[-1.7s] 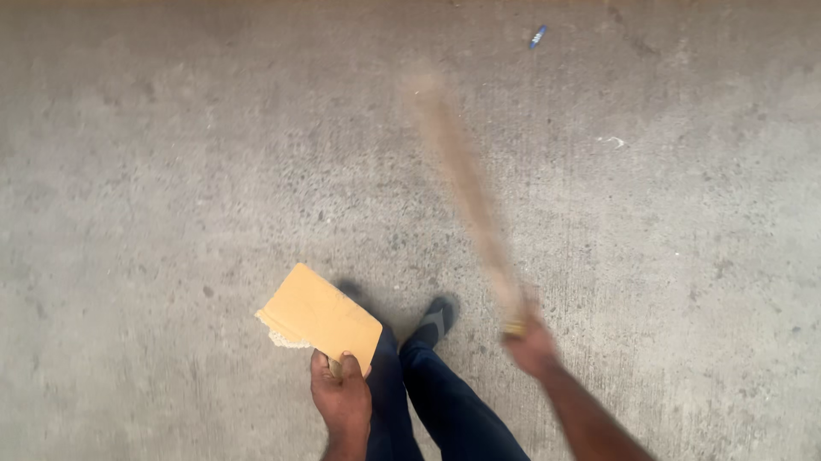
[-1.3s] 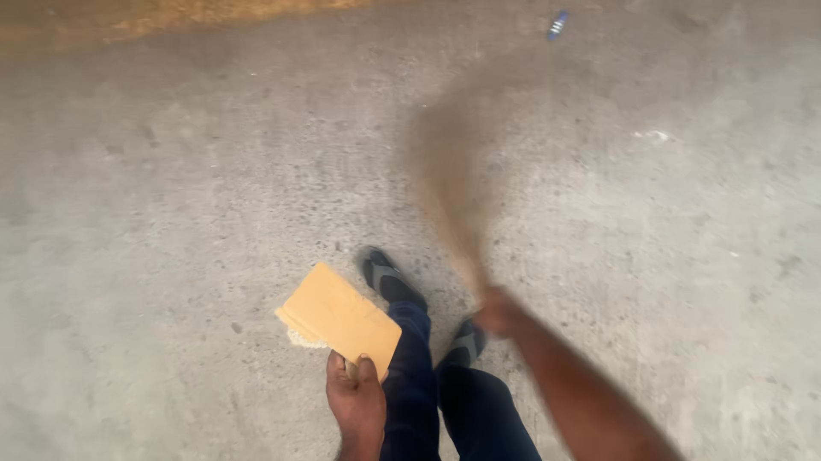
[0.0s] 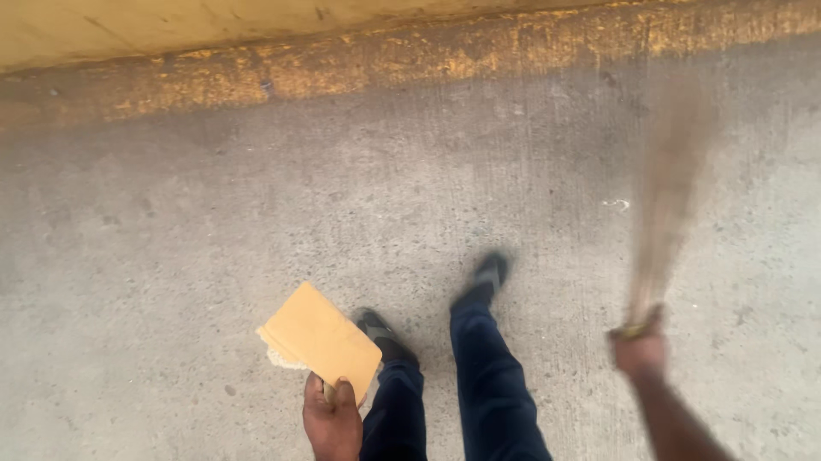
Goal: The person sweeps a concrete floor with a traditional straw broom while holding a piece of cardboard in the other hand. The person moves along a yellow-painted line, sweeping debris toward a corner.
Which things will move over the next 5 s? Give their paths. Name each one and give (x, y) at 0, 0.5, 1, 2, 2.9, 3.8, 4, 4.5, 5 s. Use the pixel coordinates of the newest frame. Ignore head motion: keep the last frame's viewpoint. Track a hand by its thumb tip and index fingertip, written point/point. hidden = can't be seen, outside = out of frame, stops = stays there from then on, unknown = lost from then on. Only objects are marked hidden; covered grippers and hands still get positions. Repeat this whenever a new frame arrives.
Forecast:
straw hand broom: (663, 218) (455, 212) (714, 115) (265, 183) (168, 351) (183, 276) (435, 161) (182, 229) (391, 157)
torn piece of cardboard: (319, 339) (418, 265) (444, 244) (224, 388) (129, 447) (128, 418) (148, 393) (170, 325) (187, 316)
small blue wrapper: (266, 87) (96, 139) stops
left hand: (344, 381)/(336, 361) (444, 303)/(435, 284) (471, 280)/(459, 266) (262, 407)/(247, 395) (168, 456)/(162, 448) (166, 432)/(159, 422) (180, 409)/(174, 399) (206, 336)/(198, 329) (218, 326)/(213, 320)
right hand: (602, 322)/(655, 294) (561, 289)/(545, 247) (680, 207)/(678, 199) (331, 253)/(329, 228) (255, 378)/(247, 341) (290, 306)/(268, 262) (468, 268)/(478, 216) (290, 220)/(260, 188) (383, 221)/(396, 210)

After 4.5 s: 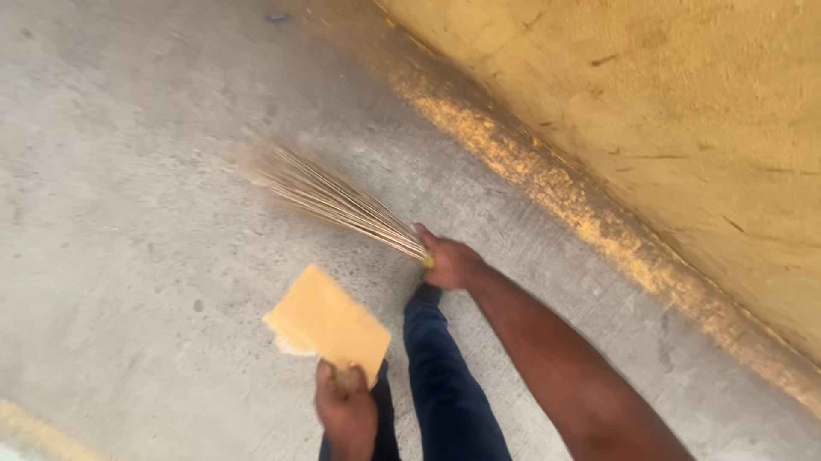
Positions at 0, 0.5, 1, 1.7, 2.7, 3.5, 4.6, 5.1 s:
straw hand broom: (346, 209) (534, 291) (467, 210) (185, 93) (328, 132) (236, 63) (147, 97) (231, 307)
torn piece of cardboard: (327, 321) (339, 319) (285, 310) (173, 254) (77, 268) (83, 271) (137, 231) (251, 362)
left hand: (355, 359)/(347, 342) (365, 354)/(358, 340) (329, 338)/(315, 322) (216, 276)/(208, 264) (113, 275)/(111, 268) (115, 265)/(114, 261) (155, 201)/(161, 209) (252, 315)/(249, 326)
right hand: (437, 279)/(429, 231) (492, 330)/(502, 324) (508, 315)/(513, 267) (311, 162)/(303, 116) (311, 218)/(332, 193) (241, 122)/(245, 123) (209, 107)/(204, 93) (292, 213)/(288, 220)

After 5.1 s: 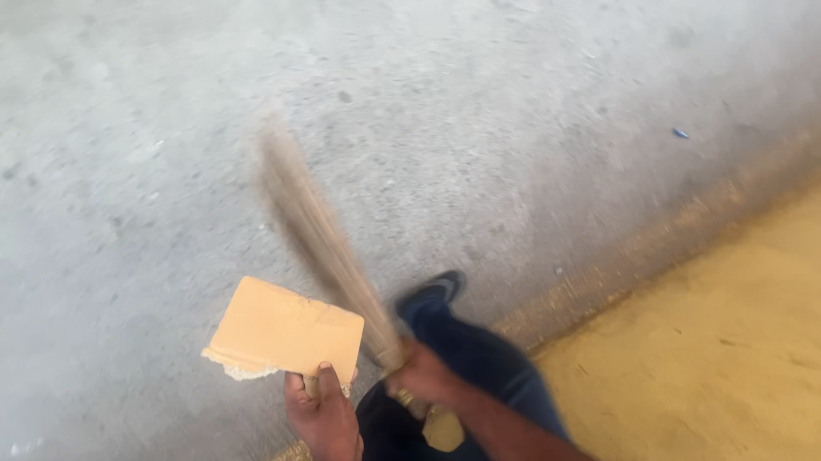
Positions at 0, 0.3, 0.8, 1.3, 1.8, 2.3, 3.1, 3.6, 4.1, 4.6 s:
straw hand broom: (333, 256) (297, 340) (462, 194) (484, 116) (282, 240) (610, 38) (506, 23) (154, 127) outside outside
torn piece of cardboard: (285, 334) (259, 388) (339, 300) (341, 266) (353, 212) (348, 233) (229, 149) (186, 96) (170, 112) (150, 5)
left hand: (327, 365)/(317, 346) (299, 403)/(285, 388) (378, 319)/(368, 308) (382, 283)/(370, 273) (401, 233)/(391, 228) (392, 247)/(378, 240) (273, 159)/(264, 157) (237, 111)/(229, 109) (216, 113)/(207, 115) (201, 4)/(192, 10)
right hand: (387, 382)/(382, 354) (354, 365)/(359, 358) (485, 266)/(479, 267) (510, 155)/(510, 164) (425, 248)/(420, 248) (585, 74)/(586, 84) (507, 56)/(510, 66) (285, 132)/(287, 135) outside/(438, 15) outside

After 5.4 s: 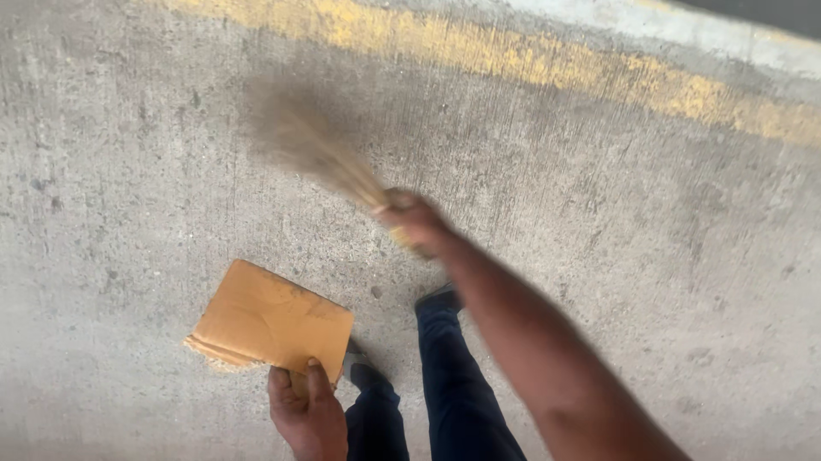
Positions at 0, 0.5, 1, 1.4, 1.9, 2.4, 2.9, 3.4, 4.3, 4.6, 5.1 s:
straw hand broom: (336, 164) (663, 255) (538, 80) (741, 260) (650, 159) (617, 101) (814, 307) (747, 237) (700, 394) outside (678, 412)
torn piece of cardboard: (272, 321) (347, 266) (437, 117) (512, 51) outside outside (804, 59) outside outside outside outside
left hand: (313, 361)/(302, 348) (381, 316)/(372, 296) (448, 177)/(441, 165) (516, 112)/(507, 101) (580, 46)/(572, 35) (682, 54)/(673, 37) (789, 122)/(773, 102) outside outside outside outside
right hand: (389, 214)/(389, 202) (617, 296)/(603, 304) (550, 151)/(538, 159) (693, 276)/(676, 285) (615, 236)/(634, 211) (562, 219)/(558, 220) (783, 315)/(762, 315) (730, 299)/(707, 294) (710, 386)/(701, 370) outside (682, 393)/(691, 390)

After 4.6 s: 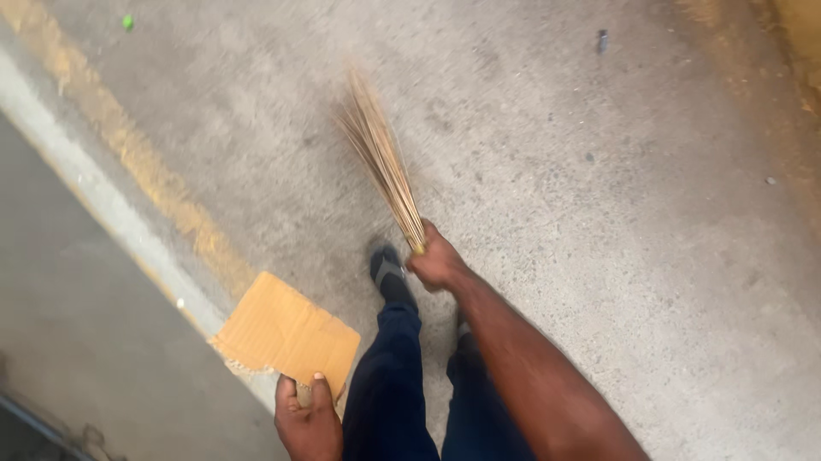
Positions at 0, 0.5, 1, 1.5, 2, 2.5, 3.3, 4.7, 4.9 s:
straw hand broom: (385, 166) (576, 353) (497, 122) (583, 210) (745, 273) (552, 85) (642, 77) outside (762, 53)
torn piece of cardboard: (286, 333) (321, 287) (342, 237) (379, 224) (528, 163) (593, 131) (736, 17) (710, 16) (701, 41)
left hand: (318, 374)/(309, 357) (343, 332)/(333, 312) (359, 289)/(351, 266) (399, 271)/(388, 250) (540, 215)/(534, 196) (611, 186)/(595, 170) (738, 68)/(729, 55) (712, 54)/(707, 37) (707, 85)/(694, 67)
right hand: (415, 266)/(427, 222) (551, 337)/(544, 334) (509, 261)/(541, 211) (532, 248)/(539, 235) (656, 342)/(711, 346) (594, 175)/(589, 132) (654, 163)/(647, 134) outside/(810, 237) (728, 142)/(747, 121)

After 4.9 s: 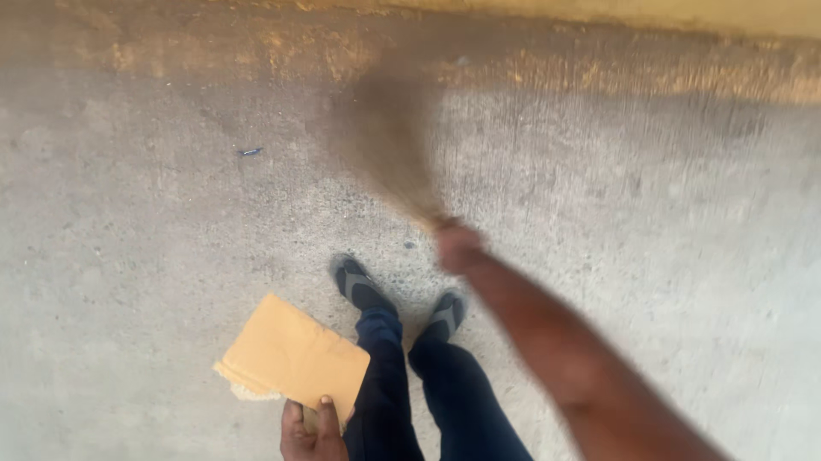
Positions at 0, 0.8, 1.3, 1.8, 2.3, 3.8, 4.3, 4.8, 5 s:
straw hand broom: (395, 160) (362, 204) (327, 199) (127, 232) (354, 160) (307, 253) (61, 242) outside outside
torn piece of cardboard: (294, 357) (202, 416) (115, 433) (82, 452) (67, 453) (273, 409) (373, 305) (187, 348) (153, 344)
left hand: (325, 398)/(309, 380) (239, 441)/(226, 429) (152, 449)/(144, 436) outside/(114, 453) (99, 453)/(99, 443) (262, 369)/(270, 377) (351, 267)/(358, 280) (152, 307)/(164, 312) (112, 305)/(127, 311)
right hand: (443, 254)/(444, 213) (372, 285)/(377, 258) (385, 307)/(386, 253) (207, 285)/(207, 245) (337, 171)/(347, 174) (303, 251)/(313, 233) (81, 175)/(81, 150) outside outside

